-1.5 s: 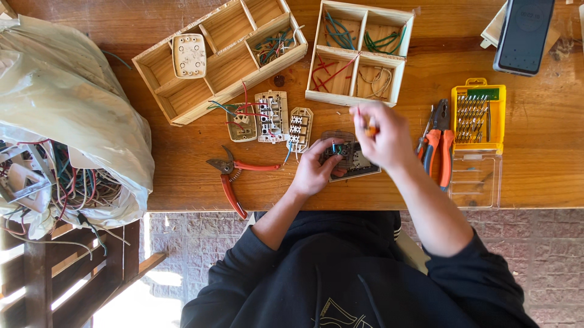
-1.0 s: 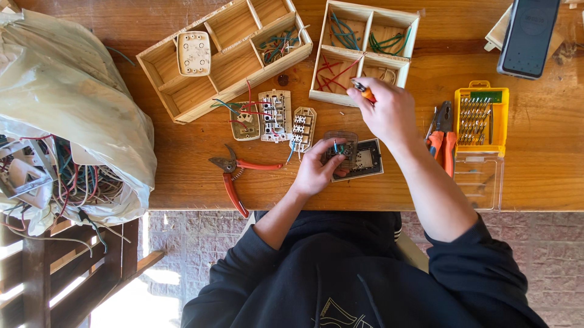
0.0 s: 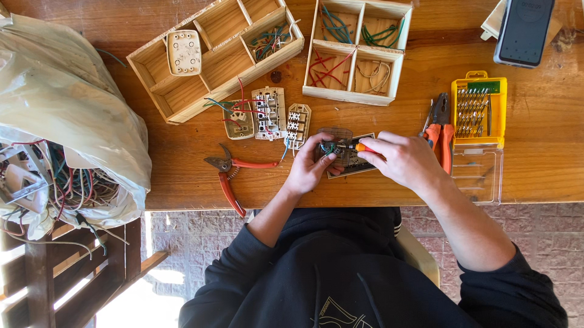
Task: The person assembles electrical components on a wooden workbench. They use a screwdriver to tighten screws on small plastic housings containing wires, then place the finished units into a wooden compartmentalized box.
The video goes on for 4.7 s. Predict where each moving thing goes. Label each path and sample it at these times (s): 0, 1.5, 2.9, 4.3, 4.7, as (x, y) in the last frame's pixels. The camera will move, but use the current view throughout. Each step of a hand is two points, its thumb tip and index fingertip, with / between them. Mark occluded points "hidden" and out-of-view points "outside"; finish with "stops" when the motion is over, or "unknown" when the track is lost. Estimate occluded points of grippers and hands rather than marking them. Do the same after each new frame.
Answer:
orange-handled screwdriver: (362, 148) (364, 151) (363, 149) (385, 63) (396, 70)
four-compartment wooden box: (357, 49) (357, 49) (357, 49) (358, 52) (354, 68)
left hand: (332, 154)/(331, 135) (336, 156)/(341, 143) stops
right hand: (362, 152)/(361, 144) (365, 155)/(365, 146) (357, 153)/(360, 144) (371, 65)/(376, 58) (384, 70)/(396, 72)

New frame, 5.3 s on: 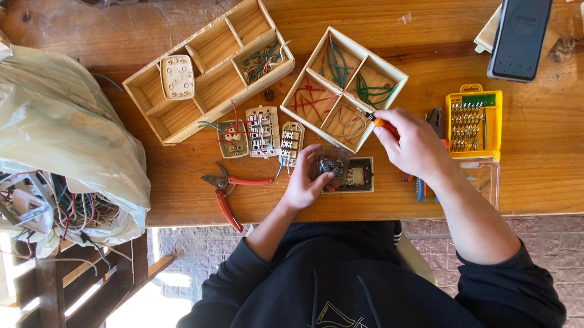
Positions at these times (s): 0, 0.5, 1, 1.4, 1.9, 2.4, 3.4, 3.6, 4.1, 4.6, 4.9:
orange-handled screwdriver: (381, 123) (355, 167) (344, 163) (350, 181) (349, 183) (348, 178) (347, 171) (350, 173) (348, 175) stops
clear plastic switch housing: (330, 166) (328, 167) (333, 187) (322, 172) (321, 168) stops
left hand: (330, 174)/(319, 145) (329, 176)/(320, 150) (321, 191)/(316, 156) (312, 180)/(309, 153) (317, 181)/(311, 153) (319, 177)/(313, 150) stops
right hand: (376, 128)/(374, 114) (345, 174)/(352, 162) (335, 169)/(332, 163) (344, 185)/(345, 182) (345, 188)/(344, 182) (345, 182)/(350, 178) (348, 177)/(349, 169) (348, 178)/(353, 166) (347, 182)/(351, 175) stops

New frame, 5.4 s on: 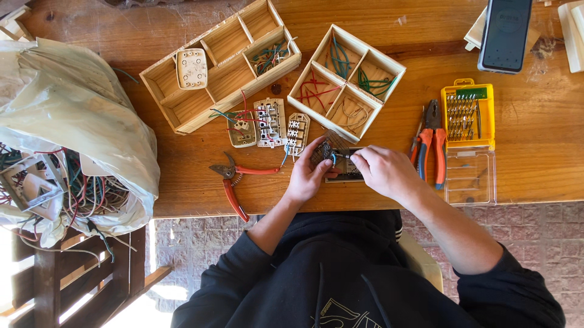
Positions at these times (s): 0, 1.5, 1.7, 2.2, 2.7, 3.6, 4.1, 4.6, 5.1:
orange-handled screwdriver: (354, 157) (357, 158) (354, 157) (366, 152) (344, 160) (350, 64) (349, 121) (364, 72) (373, 144)
four-compartment wooden box: (347, 82) (347, 82) (347, 82) (347, 82) (347, 82) (347, 82) (345, 79) (353, 30) (344, 40)
short blue wire: (333, 159) (335, 160) (335, 160) (332, 158) (332, 159) (336, 57) hidden hidden hidden
right hand: (353, 158)/(356, 158) (352, 161)/(353, 153) (350, 158)/(351, 155) (359, 155)/(363, 151) (343, 162)/(335, 156) (342, 68)/(346, 62) (340, 126)/(345, 120) (364, 78)/(365, 75) (353, 153)/(356, 140)

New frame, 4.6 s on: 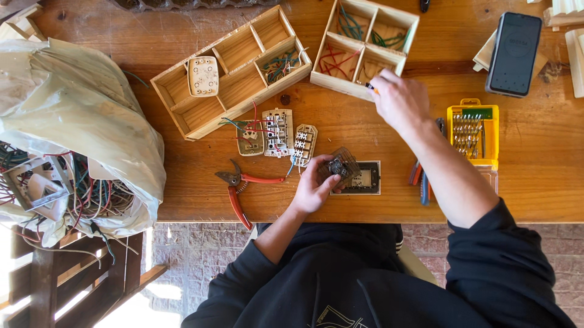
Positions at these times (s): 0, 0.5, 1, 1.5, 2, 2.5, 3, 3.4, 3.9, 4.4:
orange-handled screwdriver: (373, 88) (379, 160) (389, 162) (396, 137) (386, 120) (350, 99) (363, 108) (365, 146) (366, 160) (364, 162)
clear plastic switch housing: (340, 167) (339, 166) (338, 167) (354, 134) stops
four-compartment wooden box: (365, 47) (353, 65) stops
black switch plate with white rim: (360, 178) (360, 178) (378, 158) (388, 136) (381, 137) stops
beige oblong socket block: (304, 146) (304, 146) (304, 146) (304, 146) (304, 146) (301, 144) (310, 151) (326, 166) (333, 166) (335, 165)
left hand: (336, 178)/(331, 159) (335, 178)/(330, 158) (345, 179)/(329, 163) (362, 145)/(344, 137) (346, 159)/(335, 143) (302, 166)/(291, 150) (313, 175)/(299, 155) (321, 189)/(315, 166) (333, 185)/(323, 158) (334, 180)/(331, 158)
right hand: (373, 94)/(374, 91) (359, 169)/(362, 156) (376, 169)/(391, 150) (378, 135)/(401, 119) (371, 120)/(379, 100) (342, 102)/(340, 96) (348, 108)/(353, 103) (363, 153)/(359, 138) (368, 166)/(370, 152) (359, 168)/(362, 156)

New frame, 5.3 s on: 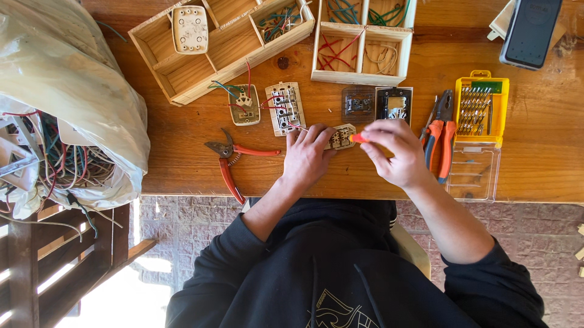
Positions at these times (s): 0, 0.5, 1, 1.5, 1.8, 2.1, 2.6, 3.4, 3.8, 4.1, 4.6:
right hand: (361, 143)/(362, 135) (361, 141)/(365, 135) (357, 143)/(359, 137) (365, 147)/(364, 140) (361, 143)/(363, 135) (356, 141)/(365, 137) (358, 148)/(364, 136) (361, 134)/(368, 129) (361, 134)/(367, 129) (360, 136)/(366, 131) (373, 137)/(369, 131)

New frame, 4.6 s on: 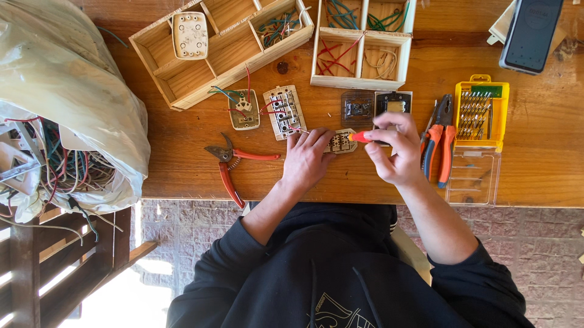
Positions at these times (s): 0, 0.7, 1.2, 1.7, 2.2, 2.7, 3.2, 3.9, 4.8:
orange-handled screwdriver: (360, 137) (359, 134) (357, 135) (357, 137) (357, 138) (358, 135) (358, 133) (358, 133) (346, 136)
right hand: (371, 142)/(368, 136) (370, 135)/(362, 135) (366, 135)/(361, 135) (363, 139)/(365, 134) (361, 142)/(365, 135) (369, 136)/(362, 133) (369, 133)/(364, 131) (364, 131)/(370, 130) (351, 140)/(352, 136)

